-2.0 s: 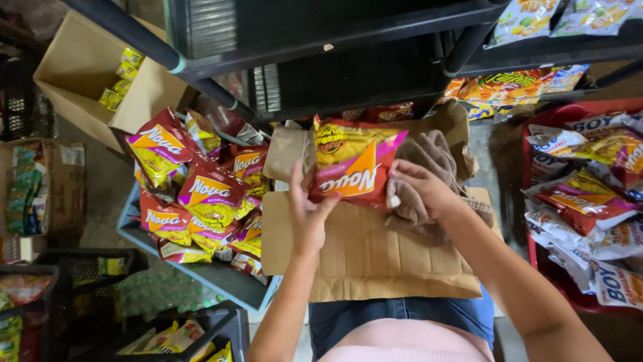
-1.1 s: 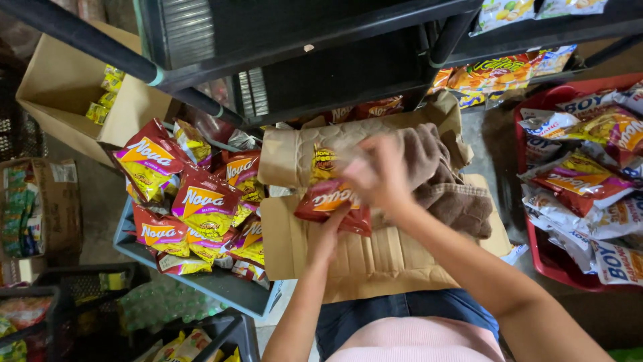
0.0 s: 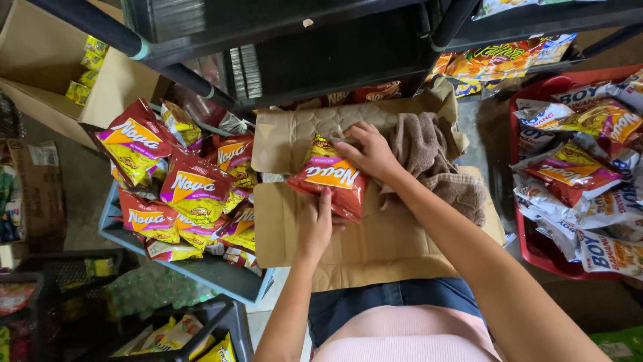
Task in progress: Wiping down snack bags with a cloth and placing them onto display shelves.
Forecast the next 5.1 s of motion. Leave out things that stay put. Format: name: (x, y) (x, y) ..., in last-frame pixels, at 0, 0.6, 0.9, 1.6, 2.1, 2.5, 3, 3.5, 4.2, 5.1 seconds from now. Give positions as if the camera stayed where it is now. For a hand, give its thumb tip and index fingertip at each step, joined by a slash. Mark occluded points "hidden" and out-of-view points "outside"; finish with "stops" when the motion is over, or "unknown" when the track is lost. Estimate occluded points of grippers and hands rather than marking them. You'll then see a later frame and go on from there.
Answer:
red and yellow Nova snack bag: (330, 177) (335, 163) (330, 178) (336, 172) (332, 176) (332, 176) (326, 171) (323, 162) (323, 171) (328, 172)
left hand: (324, 188)/(332, 198) (322, 197)/(333, 206) (327, 193)/(339, 204) (332, 192)/(339, 203) (332, 194)/(338, 205) (350, 206)/(347, 211) (345, 203)/(345, 208) stops
right hand: (339, 148)/(346, 140) (299, 189)/(311, 180) (307, 168)/(312, 159) (334, 125)/(339, 113) (344, 151)/(357, 144) (347, 141)/(351, 125) (340, 159)/(350, 151) (319, 176)/(328, 167) (315, 164)/(323, 157) (338, 131)/(345, 123)

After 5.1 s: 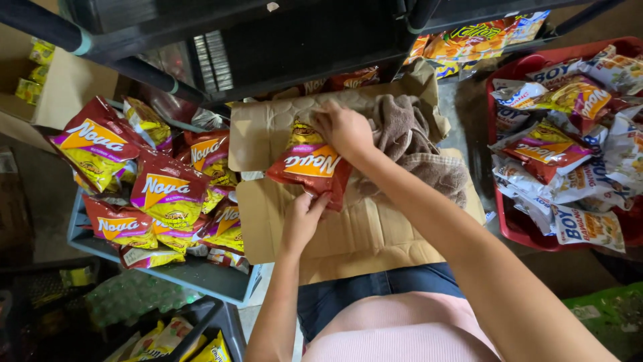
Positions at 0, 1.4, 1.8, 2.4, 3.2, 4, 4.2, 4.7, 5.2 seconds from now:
red and yellow Nova snack bag: (309, 164) (304, 162) (301, 160) (333, 170) (332, 189) (337, 187) (338, 189) (344, 184) (294, 159)
left hand: (328, 196)/(328, 203) (325, 191)/(326, 194) (303, 180)/(306, 189) (285, 195)/(283, 195) (308, 171)/(310, 162) (310, 178)/(314, 177) (313, 176)/(314, 174) (314, 176)/(316, 180) (264, 192)/(261, 178)
right hand: (317, 120)/(325, 112) (330, 117)/(335, 107) (344, 190)/(330, 153) (369, 163)/(363, 149) (330, 146)/(334, 139) (302, 178)/(308, 169) (311, 157)/(320, 151) (332, 132)/(340, 125) (358, 120)/(352, 119)

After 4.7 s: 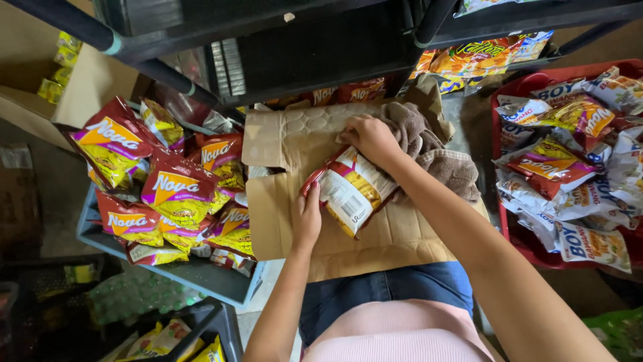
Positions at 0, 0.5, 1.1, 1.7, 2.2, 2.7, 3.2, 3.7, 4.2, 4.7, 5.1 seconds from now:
red and yellow Nova snack bag: (350, 188) (303, 161) (342, 144) (333, 175) (334, 173) (339, 180) (343, 176) (336, 182) (336, 184) (346, 187) (341, 191)
brown cloth: (422, 149) (419, 147) (423, 147) (423, 147) (423, 147) (423, 147) (408, 146) (415, 149) (413, 150) (422, 148) (411, 141)
left hand: (321, 178)/(323, 183) (272, 192)/(269, 179) (366, 191)/(361, 151) (350, 206)/(320, 169) (304, 174)/(305, 165) (313, 167)/(319, 170) (315, 172)/(316, 164) (316, 180)/(315, 168) (305, 167)/(318, 164) (306, 167)/(318, 163) (301, 173)/(318, 168)
right hand: (340, 138)/(349, 131) (366, 126)/(361, 125) (354, 190)/(352, 146) (355, 179)/(342, 168) (364, 162)/(353, 156) (367, 158)/(359, 143) (424, 86)/(406, 63) (316, 173)/(320, 158) (316, 183)/(317, 168) (333, 146)/(342, 144) (310, 174)/(316, 169)

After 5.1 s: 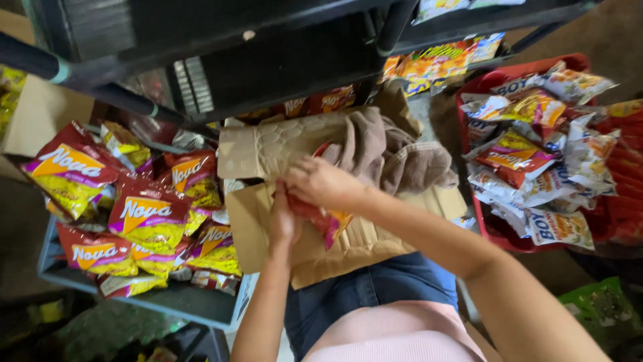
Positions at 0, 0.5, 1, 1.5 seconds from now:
red and yellow Nova snack bag: (321, 204) (330, 194) (322, 205) (326, 208)
brown cloth: (386, 153) (396, 153) (387, 162) (399, 163)
right hand: (288, 192)/(294, 186) (320, 149)/(326, 143) (284, 201)/(289, 191) (300, 186)/(302, 180)

